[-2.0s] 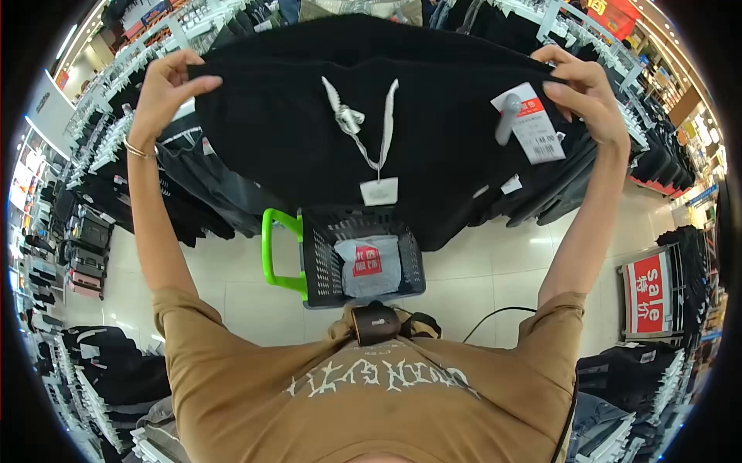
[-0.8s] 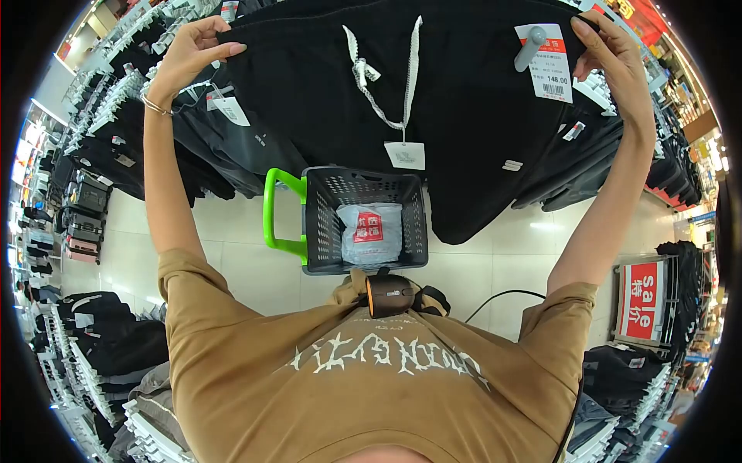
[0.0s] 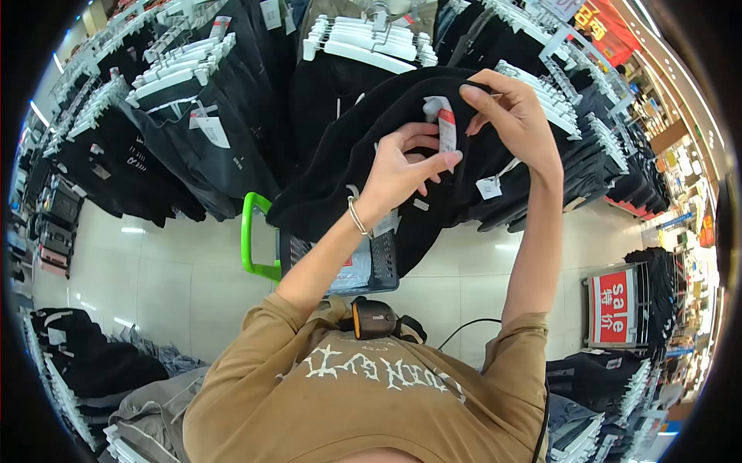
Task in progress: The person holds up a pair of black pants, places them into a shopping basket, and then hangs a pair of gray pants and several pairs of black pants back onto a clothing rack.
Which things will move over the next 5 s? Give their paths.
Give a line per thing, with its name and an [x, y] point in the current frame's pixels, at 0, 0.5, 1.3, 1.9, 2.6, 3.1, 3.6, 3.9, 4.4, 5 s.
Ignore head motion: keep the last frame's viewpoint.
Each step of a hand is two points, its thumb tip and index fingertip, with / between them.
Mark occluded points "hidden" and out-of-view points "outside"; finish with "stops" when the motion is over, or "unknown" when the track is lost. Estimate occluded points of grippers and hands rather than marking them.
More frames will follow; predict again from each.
black drawstring pants: [365, 156] [403, 180] [418, 171] [460, 183] [427, 154] [396, 116] [371, 88] [344, 90] [326, 85] [364, 115]
left hand: [457, 159]/[439, 138] [432, 166]/[431, 161] [419, 226]/[411, 200] [330, 261]/[311, 201] [292, 106]/[269, 101] outside outside [266, 18]/[259, 21] [239, 32]/[239, 34] [300, 64]/[288, 61]
right hand: [464, 91]/[460, 93] [461, 117]/[457, 116] [479, 100]/[477, 109] [507, 93]/[502, 97] [539, 78]/[536, 82] [559, 74]/[559, 80] [529, 35]/[524, 31] [474, 25]/[474, 26] [437, 13]/[434, 9] [464, 66]/[463, 62]

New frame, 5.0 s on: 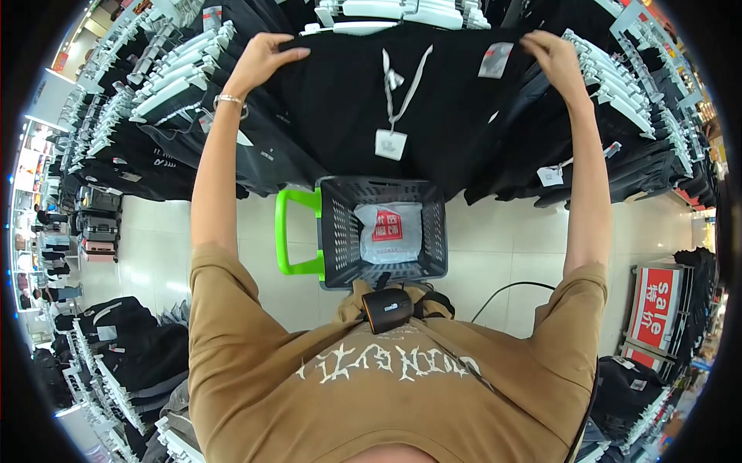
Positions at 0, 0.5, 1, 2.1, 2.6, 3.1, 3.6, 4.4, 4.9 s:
black drawstring pants: [400, 110] [403, 115] [401, 127] [421, 146] [414, 145] [434, 124] [408, 133] [390, 140] [383, 116]
gray shopping basket with green handle: [380, 231] [380, 231] [380, 231] [377, 237] [380, 247] stops
left hand: [305, 52]/[292, 49] [304, 59]/[297, 52] [310, 93]/[298, 86] [290, 247]/[278, 233] [296, 257]/[279, 239] [426, 209]/[387, 171] [304, 102]/[298, 108] [291, 95]/[291, 87] [294, 73]/[290, 80]
right hand: [528, 41]/[527, 35] [523, 73]/[522, 65] [490, 63]/[491, 57] [476, 42]/[484, 36] [466, 36]/[479, 33] outside [524, 40]/[527, 39] [513, 91]/[514, 81] [511, 83]/[516, 79]

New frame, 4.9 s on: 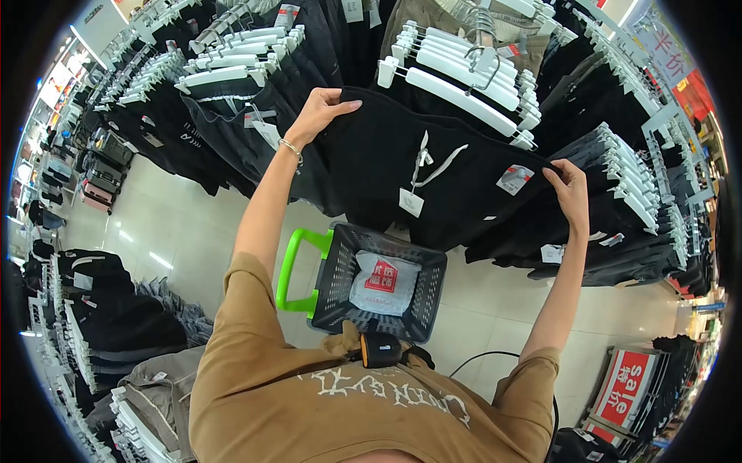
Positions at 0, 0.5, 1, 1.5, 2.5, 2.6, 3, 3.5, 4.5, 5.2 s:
black drawstring pants: [427, 171] [427, 181] [424, 194] [419, 188] [370, 165] [361, 165] [353, 162] [368, 162] [356, 168] [368, 165]
left hand: [356, 104]/[349, 109] [349, 120]/[354, 107] [334, 147]/[331, 132] [328, 131]/[324, 125] [354, 92]/[352, 86] [355, 90]/[351, 84] [348, 97]/[343, 87] [357, 100]/[357, 86] [352, 109]/[351, 97] [362, 101]/[358, 89]
right hand: [545, 170]/[549, 166] [546, 157]/[546, 154] [548, 160]/[550, 155] [540, 181]/[542, 180] [488, 159]/[497, 149] [443, 102]/[454, 89] [384, 71]/[397, 54] [387, 67]/[407, 55] [367, 80]/[380, 68] [366, 81]/[375, 66]

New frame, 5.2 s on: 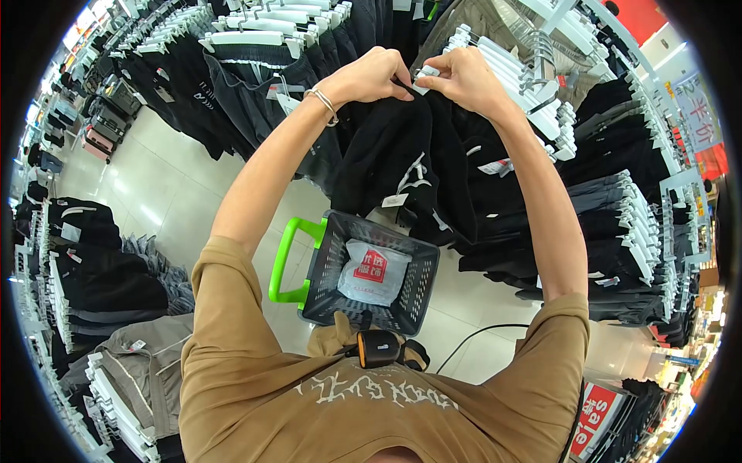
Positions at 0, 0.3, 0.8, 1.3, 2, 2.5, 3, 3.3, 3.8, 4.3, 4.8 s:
black drawstring pants: [400, 168] [400, 170] [407, 174] [404, 173] [440, 214] [476, 227] [499, 243] [508, 241] [507, 243] [494, 244] [495, 244]
white clip hanger: [499, 113] [499, 114] [498, 119] [510, 127] [510, 127] [510, 127] [542, 141] [528, 132] [519, 135] [516, 142] [514, 142]
left hand: [408, 99]/[405, 85] [411, 95]/[413, 83] [415, 108]/[417, 95] [416, 110]/[421, 100] [415, 120]/[421, 111] [425, 131]/[437, 120] [504, 157]/[506, 136] [615, 166]/[615, 138] [595, 195]/[590, 174] [575, 218]/[574, 194] [575, 213]/[569, 194]
right hand: [419, 80]/[430, 65] [421, 78]/[431, 66] [479, 105]/[494, 74] [426, 231]/[440, 224] [528, 253]/[532, 241] [566, 236]/[566, 231] [576, 232]/[576, 228] [576, 229]/[578, 222] [573, 226]/[574, 217] [563, 227]/[565, 217] [565, 227]/[564, 220]

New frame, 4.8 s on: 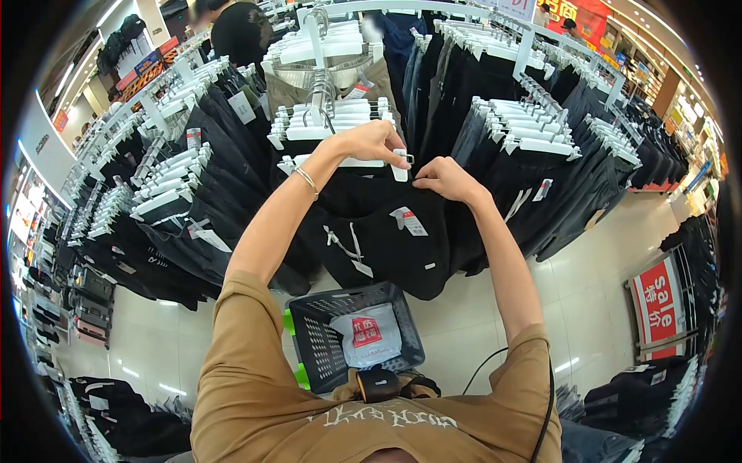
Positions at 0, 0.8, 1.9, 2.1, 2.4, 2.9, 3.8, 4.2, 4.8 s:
black drawstring pants: [373, 241] [373, 229] [356, 235] [357, 237] [353, 242] [343, 244] [335, 241] [321, 239] [309, 235]
left hand: [404, 169]/[397, 161] [407, 161]/[402, 148] [401, 172]/[395, 153] [402, 173]/[399, 149] [347, 166]/[343, 146] [236, 192]/[242, 190] [274, 181]/[268, 174] [262, 183]/[264, 181] [257, 181]/[259, 179]
right hand: [419, 185]/[418, 181] [421, 181]/[419, 176] [408, 174]/[409, 171] [404, 174]/[408, 169] [407, 167]/[408, 163] [436, 152]/[436, 146] [358, 158]/[355, 147] [265, 177]/[266, 157] [258, 179]/[263, 170]

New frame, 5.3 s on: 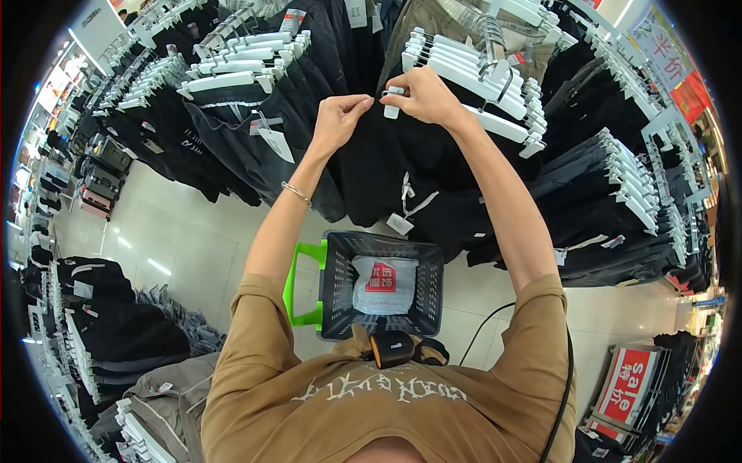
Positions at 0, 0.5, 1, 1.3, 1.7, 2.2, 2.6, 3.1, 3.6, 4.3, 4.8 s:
black drawstring pants: [420, 194] [422, 196] [419, 198] [429, 201] [431, 203] [434, 199] [449, 209] [449, 206] [447, 197] [451, 188] [447, 186]
white clip hanger: [470, 116] [471, 117] [472, 119] [478, 117] [479, 117] [481, 115] [486, 121] stops
left hand: [369, 101]/[369, 98] [367, 104]/[367, 101] [365, 107]/[366, 104] [378, 114]/[377, 108] [389, 122]/[384, 113] [383, 123]/[376, 105] [380, 161]/[389, 134] [391, 151]/[378, 139] [389, 128]/[368, 121] [390, 119]/[378, 109] [382, 116]/[376, 117]
right hand: [383, 100]/[390, 90] [384, 102]/[387, 90] [386, 108]/[389, 92] [392, 112]/[395, 94] [396, 112]/[397, 89] [425, 107]/[423, 72] [531, 200]/[528, 184] [524, 183]/[530, 187] [534, 181]/[543, 180] [538, 172]/[535, 171] [539, 170]/[536, 172]

